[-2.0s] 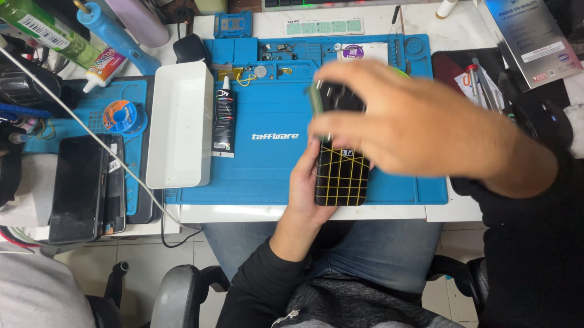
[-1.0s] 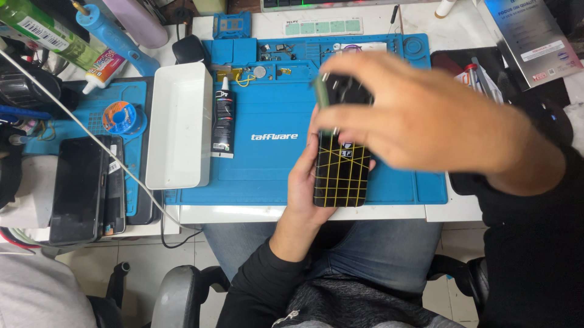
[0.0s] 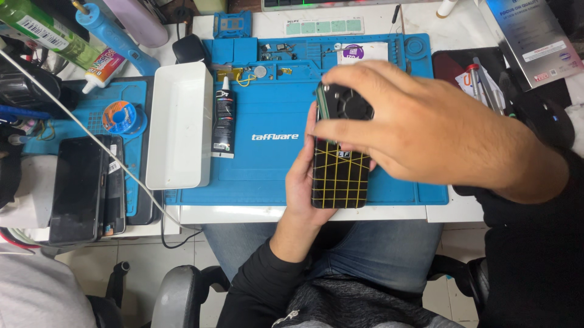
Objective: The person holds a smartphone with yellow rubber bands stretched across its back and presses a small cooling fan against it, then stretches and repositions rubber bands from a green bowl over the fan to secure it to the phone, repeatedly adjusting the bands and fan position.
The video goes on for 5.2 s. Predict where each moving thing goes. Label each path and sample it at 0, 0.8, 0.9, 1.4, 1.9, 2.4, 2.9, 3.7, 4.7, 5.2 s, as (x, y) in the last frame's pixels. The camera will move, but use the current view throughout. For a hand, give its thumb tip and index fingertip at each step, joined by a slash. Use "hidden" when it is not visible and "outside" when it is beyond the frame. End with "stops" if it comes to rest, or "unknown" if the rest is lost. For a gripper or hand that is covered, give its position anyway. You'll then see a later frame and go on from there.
black smartphone wrapped in yellow rubber bands: (342, 146) (340, 143) (336, 142) (344, 144) (333, 141) (342, 146) (332, 141) (325, 138) (326, 139) (346, 148)
small black cooling fan with green side: (346, 111) (355, 85) (352, 100) (329, 167) (349, 127) (337, 124) (341, 174) (356, 135) (348, 169) (353, 103)
left hand: (305, 138)/(319, 105) (302, 137)/(313, 103) (298, 134)/(309, 100) (313, 142)/(321, 107) (297, 131)/(307, 98) (310, 144)/(326, 117) (298, 135)/(307, 101) (287, 132)/(296, 98) (290, 134)/(300, 99) (311, 139)/(334, 118)
right hand: (360, 136)/(320, 125) (347, 123)/(330, 99) (347, 138)/(329, 116) (347, 176)/(315, 182) (360, 164)/(332, 146) (337, 149)/(319, 141) (356, 209)/(327, 198) (365, 165)/(336, 138) (363, 192)/(325, 174) (345, 142)/(336, 113)

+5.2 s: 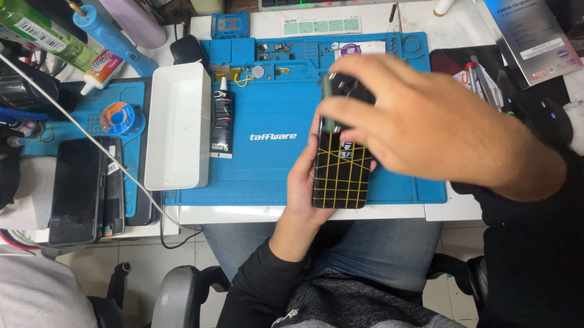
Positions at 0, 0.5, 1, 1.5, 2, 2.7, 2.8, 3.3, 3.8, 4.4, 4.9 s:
black smartphone wrapped in yellow rubber bands: (345, 147) (339, 141) (346, 148) (349, 135) (348, 135) (341, 137) (338, 135) (345, 138) (362, 162) (328, 139) (364, 158)
small black cooling fan with green side: (350, 102) (337, 191) (350, 90) (377, 106) (409, 125) (399, 134) (405, 128) (355, 177) (392, 131) (397, 154) (365, 165)
left hand: (309, 138)/(332, 116) (306, 141)/(325, 111) (310, 141)/(340, 121) (316, 126)/(348, 111) (312, 119)/(355, 102) (304, 123)/(348, 110) (303, 129)/(345, 112) (310, 133)/(341, 124) (336, 144)/(363, 122) (292, 130)/(337, 105) (336, 147)/(357, 124)
right hand: (343, 141)/(333, 112) (351, 221)/(332, 206) (344, 131)/(328, 105) (365, 142)/(346, 103) (395, 147)/(396, 95) (383, 169)/(392, 97) (387, 165)/(402, 94) (336, 217)/(335, 165) (359, 169)/(400, 107) (373, 199)/(388, 129) (344, 204)/(353, 146)

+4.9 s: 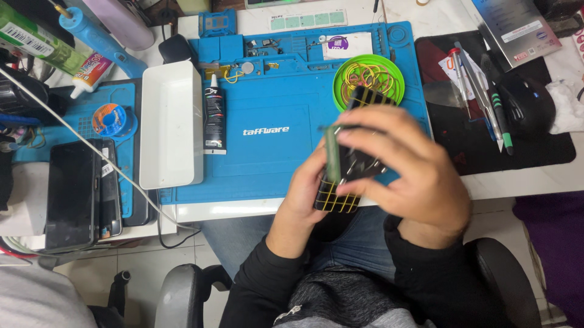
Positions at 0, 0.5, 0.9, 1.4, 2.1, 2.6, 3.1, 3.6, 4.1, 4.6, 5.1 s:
black smartphone wrapped in yellow rubber bands: (356, 150) (330, 141) (317, 133) (359, 160) (317, 134) (355, 158) (328, 135) (341, 142) (344, 145) (329, 136) (337, 142)
small black cooling fan with green side: (356, 155) (396, 119) (347, 195) (394, 123) (373, 181) (374, 132) (424, 106) (435, 104) (412, 115) (370, 150) (355, 171)
left hand: (329, 141)/(348, 118) (294, 130)/(334, 111) (283, 128)/(324, 98) (340, 152)/(366, 130) (278, 127)/(323, 97) (337, 145)/(359, 125) (289, 128)/(336, 106) (304, 146)/(338, 109) (313, 152)/(337, 107) (295, 135)/(313, 101) (316, 142)/(322, 105)
right hand: (338, 195)/(344, 136) (372, 155)/(395, 97) (341, 238)/(324, 179) (366, 161)/(407, 99) (364, 226)/(360, 160) (346, 167)/(367, 110) (393, 136)/(438, 79) (408, 145)/(467, 81) (391, 151)/(438, 90) (356, 189)/(375, 127) (349, 217)/(354, 149)

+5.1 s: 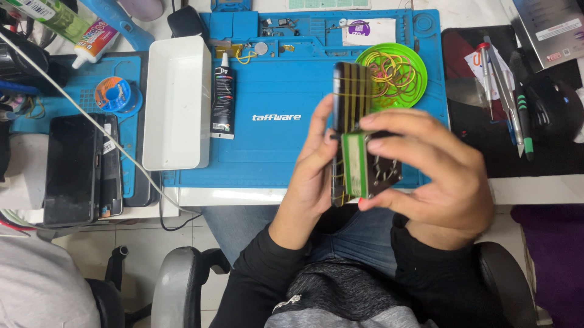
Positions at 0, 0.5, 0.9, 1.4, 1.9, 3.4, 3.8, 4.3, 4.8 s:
black smartphone wrapped in yellow rubber bands: (349, 133) (362, 142) (339, 128) (347, 132) (361, 144) (337, 123) (340, 124) (364, 143) (340, 123)
small black cooling fan with green side: (370, 165) (433, 111) (405, 135) (374, 173) (427, 100) (428, 111) (372, 174) (417, 97) (394, 149)
left hand: (329, 132)/(337, 94) (327, 129)/(358, 100) (299, 117)/(338, 100) (327, 130)/(334, 89) (338, 128)/(371, 108) (301, 116)/(351, 94) (311, 120)/(346, 97) (339, 132)/(370, 111) (306, 119)/(342, 98)
right hand: (359, 212)/(372, 142) (398, 150)/(460, 86) (380, 181)/(407, 114) (366, 221)/(370, 153) (390, 142)/(438, 81) (408, 153)/(436, 98) (380, 208)/(365, 173) (402, 137)/(427, 84) (387, 186)/(379, 146)

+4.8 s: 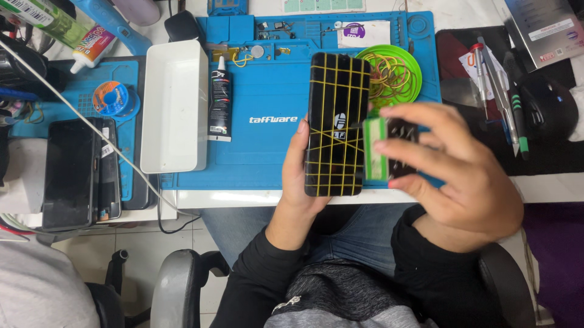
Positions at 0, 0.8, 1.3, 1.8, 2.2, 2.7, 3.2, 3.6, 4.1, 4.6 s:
black smartphone wrapped in yellow rubber bands: (338, 125) (365, 146) (337, 123) (350, 128) (372, 142) (345, 128) (363, 133) (365, 141) (345, 126) (369, 149)
small black cooling fan with green side: (391, 149) (430, 90) (410, 130) (368, 178) (416, 100) (411, 122) (373, 160) (429, 97) (371, 173) (412, 110)
left hand: (304, 121)/(339, 100) (337, 131)/(378, 113) (299, 115)/(351, 95) (325, 124)/(353, 104) (350, 133)/(380, 116) (312, 117)/(358, 109) (341, 128)/(362, 107) (342, 131)/(373, 112) (314, 119)/(353, 105) (351, 138)/(381, 120)
right hand: (384, 187)/(375, 147) (413, 124)/(451, 71) (399, 170)/(413, 118) (369, 220)/(358, 175) (396, 140)/(426, 94) (394, 158)/(406, 114) (370, 201)/(370, 156) (409, 131)/(438, 91) (376, 211)/(372, 171) (401, 148)/(429, 100)

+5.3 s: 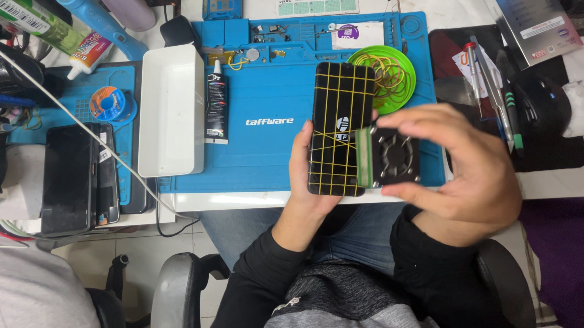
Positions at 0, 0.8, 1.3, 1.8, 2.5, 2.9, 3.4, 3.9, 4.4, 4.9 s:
black smartphone wrapped in yellow rubber bands: (340, 129) (376, 153) (344, 135) (370, 149) (333, 133) (367, 150) (355, 146) (353, 138) (364, 150) (344, 133)
small black cooling fan with green side: (388, 158) (433, 92) (405, 145) (374, 155) (389, 160) (370, 159) (423, 113) (361, 185) (424, 103) (384, 180)
left hand: (308, 124)/(352, 109) (350, 139)/(389, 126) (311, 126)/(355, 112) (344, 142)/(367, 126) (303, 127)/(346, 110) (344, 139)/(364, 127) (326, 131)/(369, 118) (327, 130)/(358, 120) (337, 136)/(376, 118) (312, 126)/(358, 107)
right hand: (382, 197)/(400, 126) (408, 120)/(462, 73) (394, 182)/(420, 120) (367, 196)/(387, 134) (383, 202)/(396, 141) (363, 198)/(378, 140) (404, 147)/(451, 88) (361, 224)/(361, 166) (405, 137)/(459, 77) (381, 218)/(389, 156)

